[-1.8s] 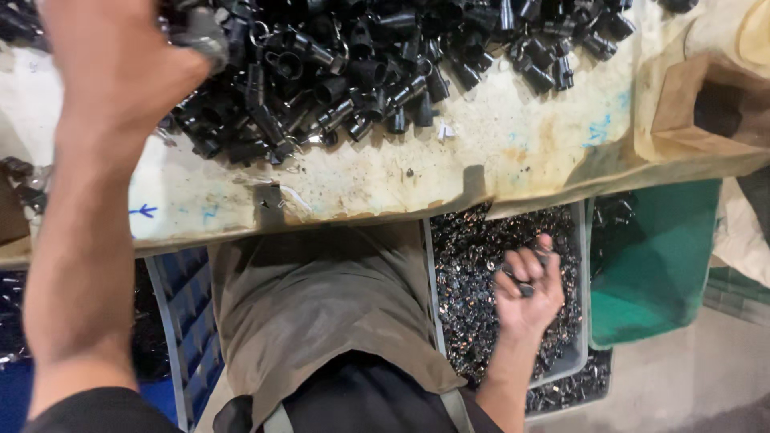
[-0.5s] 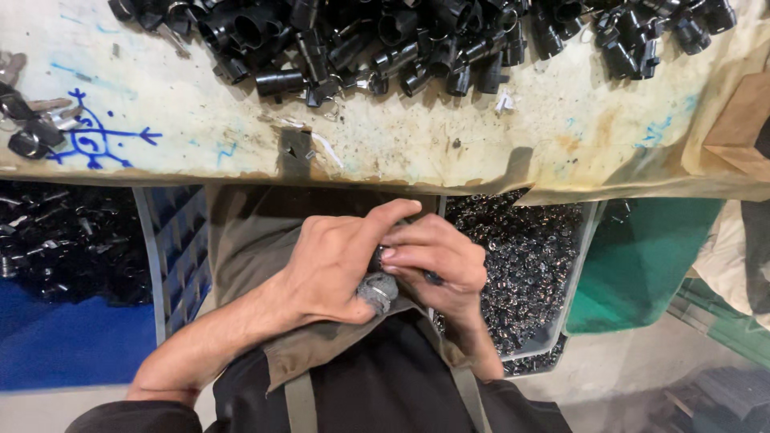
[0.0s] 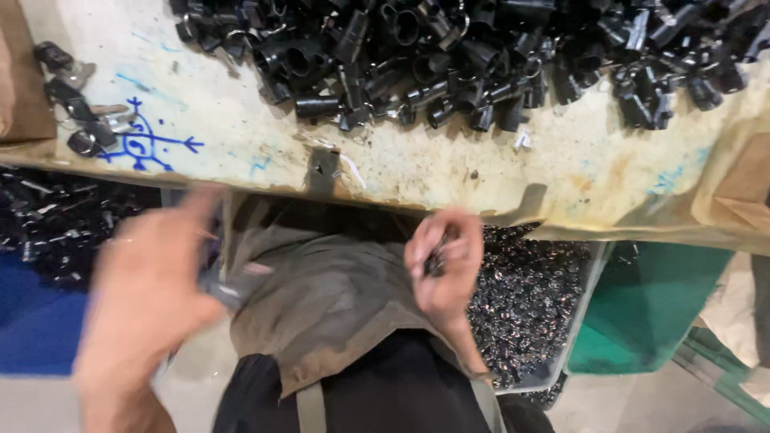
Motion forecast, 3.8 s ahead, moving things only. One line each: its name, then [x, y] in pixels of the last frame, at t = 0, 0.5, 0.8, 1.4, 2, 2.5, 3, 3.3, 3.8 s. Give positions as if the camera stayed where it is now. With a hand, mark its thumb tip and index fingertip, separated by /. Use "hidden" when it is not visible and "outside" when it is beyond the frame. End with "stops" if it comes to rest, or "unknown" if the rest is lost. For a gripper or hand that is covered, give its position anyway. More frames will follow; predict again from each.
handful of small black switch inserts: [437, 256] [452, 260] [440, 257] hidden hidden hidden [431, 235] [429, 255] [440, 267]
black lock barrel with keys: [318, 107] [288, 147] [268, 174] [386, 279] [397, 274] hidden hidden hidden hidden
black lock barrel with keys: hidden hidden hidden [272, 82] [272, 82] [272, 82] [272, 82] [316, 150] [390, 265]
left hand: [258, 268]/[222, 203] [287, 115]/[311, 88] [332, 194]/[318, 152] [404, 293]/[429, 222] [395, 294]/[426, 215] [370, 315]/[439, 232] [147, 252]/[117, 189] [254, 92]/[286, 62] [394, 280]/[403, 234]
right hand: [437, 233]/[431, 222] [478, 244]/[452, 212] [466, 245]/[448, 223] [389, 284]/[401, 274] [404, 279]/[412, 270] [403, 288]/[405, 281] [439, 219]/[422, 198] [449, 237]/[417, 217] [437, 270]/[447, 250]

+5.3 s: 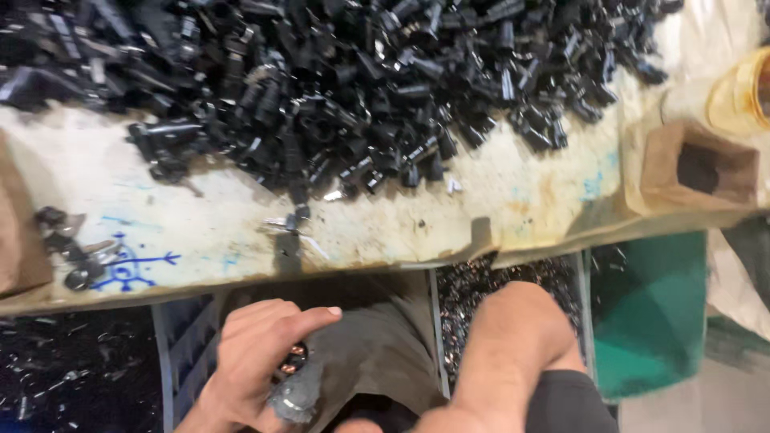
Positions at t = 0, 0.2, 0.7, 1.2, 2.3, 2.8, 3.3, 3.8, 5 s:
handful of small black switch inserts: hidden hidden hidden hidden hidden hidden hidden [395, 297] [407, 312]
black lock barrel with keys: [292, 358] [297, 350] [305, 337] [319, 323] hidden [346, 321] hidden hidden hidden
black lock barrel with keys: [296, 183] [296, 183] [296, 183] [296, 183] [296, 183] [296, 183] [296, 183] [296, 183] [250, 326]
left hand: [320, 377]/[328, 312] [318, 375]/[331, 305] [327, 352]/[329, 306] [334, 329]/[335, 298] [353, 357]/[336, 279] [356, 344]/[365, 250] [324, 353]/[345, 275] [222, 291]/[205, 240] [309, 327]/[297, 315]
right hand: [371, 371]/[342, 365] [376, 358]/[344, 352] [376, 404]/[342, 404] [439, 392]/[419, 384] [361, 380]/[334, 378] [356, 320]/[361, 312] [347, 331]/[339, 326] [402, 267]/[380, 260] [425, 300]/[415, 287]

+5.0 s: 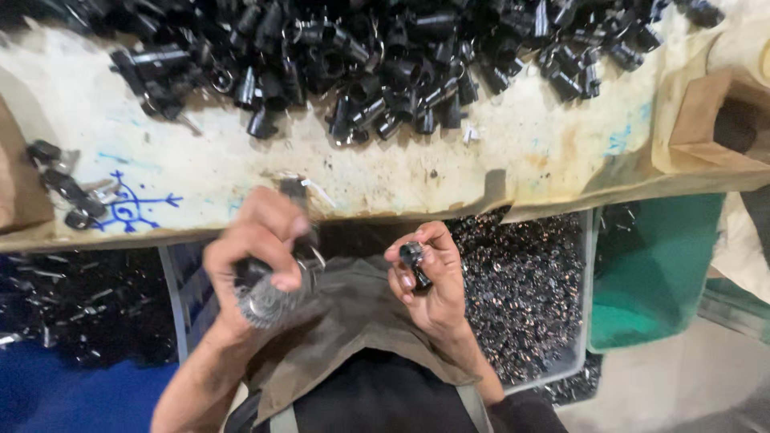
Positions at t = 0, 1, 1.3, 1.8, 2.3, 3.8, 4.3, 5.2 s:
handful of small black switch inserts: [415, 265] hidden hidden [401, 233] [402, 242] [394, 235] [407, 247] [383, 275]
black lock barrel with keys: hidden hidden hidden hidden [129, 70] [129, 70] [69, 87] [370, 279]
left hand: [316, 275]/[303, 262] [365, 312]/[384, 219] [315, 318]/[323, 224] [167, 113]/[169, 68] [260, 227]/[246, 194] [131, 261]/[90, 203] [105, 85]/[75, 64] [373, 305]/[379, 210]
right hand: [434, 253]/[424, 240] [372, 293]/[375, 280] [353, 294]/[345, 285] [422, 226]/[395, 213] [421, 249]/[413, 226] [414, 214]/[386, 207] [436, 240]/[402, 230] [387, 279]/[393, 273]

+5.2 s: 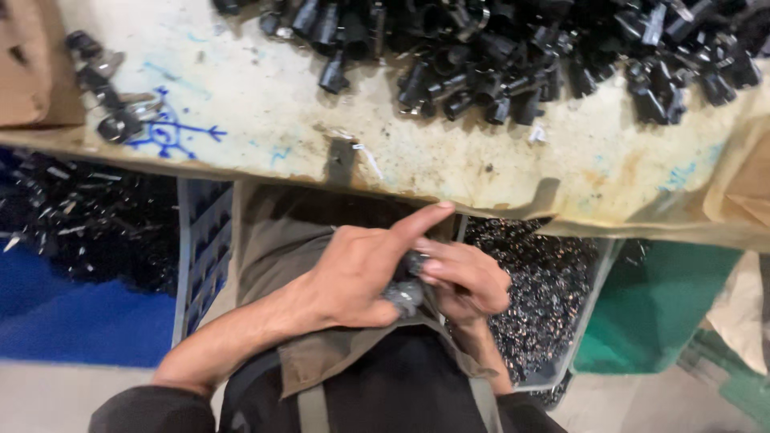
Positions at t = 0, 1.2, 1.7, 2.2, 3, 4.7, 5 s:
handful of small black switch inserts: [419, 262] [444, 230] [426, 236] [429, 246] hidden hidden hidden
black lock barrel with keys: hidden hidden [283, 204] [400, 280] hidden hidden hidden
left hand: [400, 290]/[438, 197] [219, 69]/outside [340, 211]/[319, 184] [409, 277]/[417, 249] [383, 304]/[435, 217] outside [526, 4]/outside
right hand: [422, 268]/[430, 263] [468, 221]/[433, 214] [450, 241]/[437, 222] [442, 257]/[443, 241] [402, 287]/[408, 275] [522, 211]/[552, 211] [529, 228]/[529, 220]

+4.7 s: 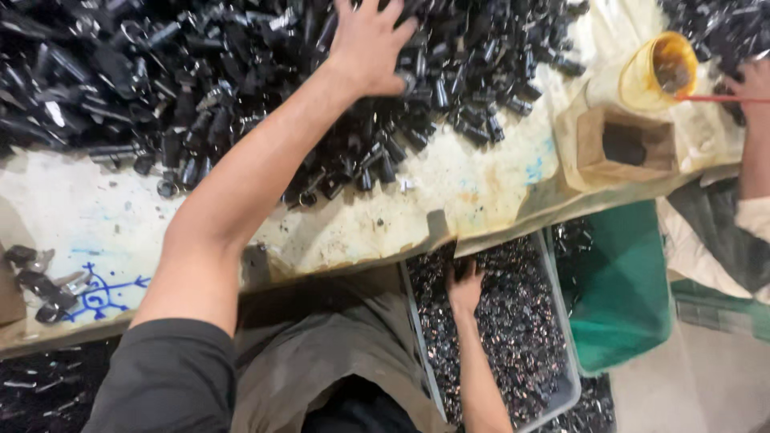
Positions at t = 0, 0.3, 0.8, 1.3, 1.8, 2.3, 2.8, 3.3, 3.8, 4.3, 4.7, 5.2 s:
handful of small black switch inserts: hidden [470, 284] [511, 294] [422, 304] [388, 320] [367, 307] [376, 319] [363, 312] [352, 305] [360, 305] [360, 310] [359, 317]
black lock barrel with keys: hidden hidden hidden hidden [255, 239] [339, 347] [324, 331] hidden hidden hidden hidden hidden
black lock barrel with keys: hidden hidden hidden hidden hidden [172, 223] [172, 223] [172, 223] [175, 257] [179, 308] [327, 348] hidden
left hand: [407, 85]/[414, 25] [353, 109]/[361, 73] [308, 151]/[306, 109] [281, 215]/[277, 207] [284, 253]/[255, 228] [358, 337]/[345, 323] [341, 341]/[334, 288] [321, 367]/[331, 275] [172, 253]/[155, 202] [214, 291]/[199, 274] [339, 371]/[331, 285] [211, 371]/[174, 310]
right hand: [443, 246]/[468, 236] [459, 258]/[458, 251] [530, 283]/[529, 272] [433, 290]/[424, 280] [394, 299]/[380, 298] [373, 292]/[364, 288] [364, 314]/[367, 306] [329, 354]/[326, 342] [358, 279]/[332, 291] [375, 299]/[365, 287] [333, 353]/[338, 339] [363, 295]/[355, 269]

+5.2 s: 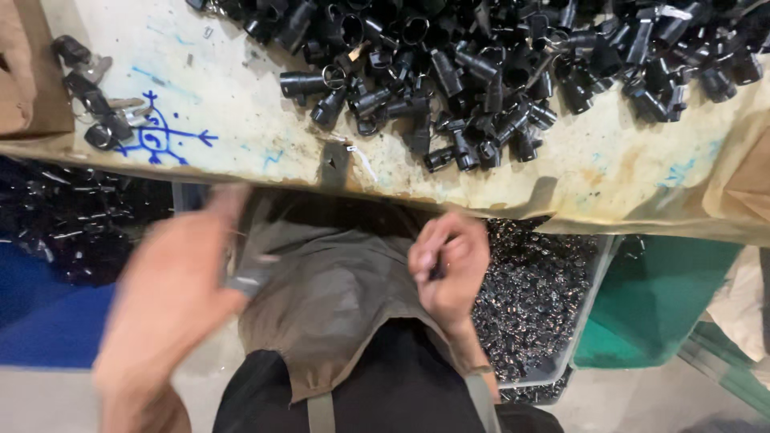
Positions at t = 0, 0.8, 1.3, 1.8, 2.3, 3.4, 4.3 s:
handful of small black switch inserts: [436, 266] [446, 251] [448, 264] [450, 250] [452, 238] hidden [450, 258]
black lock barrel with keys: [304, 84] [327, 226] [374, 246] hidden hidden hidden hidden
black lock barrel with keys: [328, 107] [328, 107] [328, 107] [328, 107] [328, 107] [392, 282] hidden
left hand: [262, 257]/[241, 179] [384, 242]/[352, 196] [399, 247]/[398, 223] [378, 311]/[428, 215] [183, 290]/[135, 208] [388, 305]/[428, 220] [354, 118]/[373, 66]
right hand: [450, 245]/[448, 211] [474, 250]/[461, 240] [472, 279]/[473, 258] [401, 291]/[406, 275] [468, 226]/[452, 192] [397, 289]/[407, 278] [471, 247]/[450, 220]

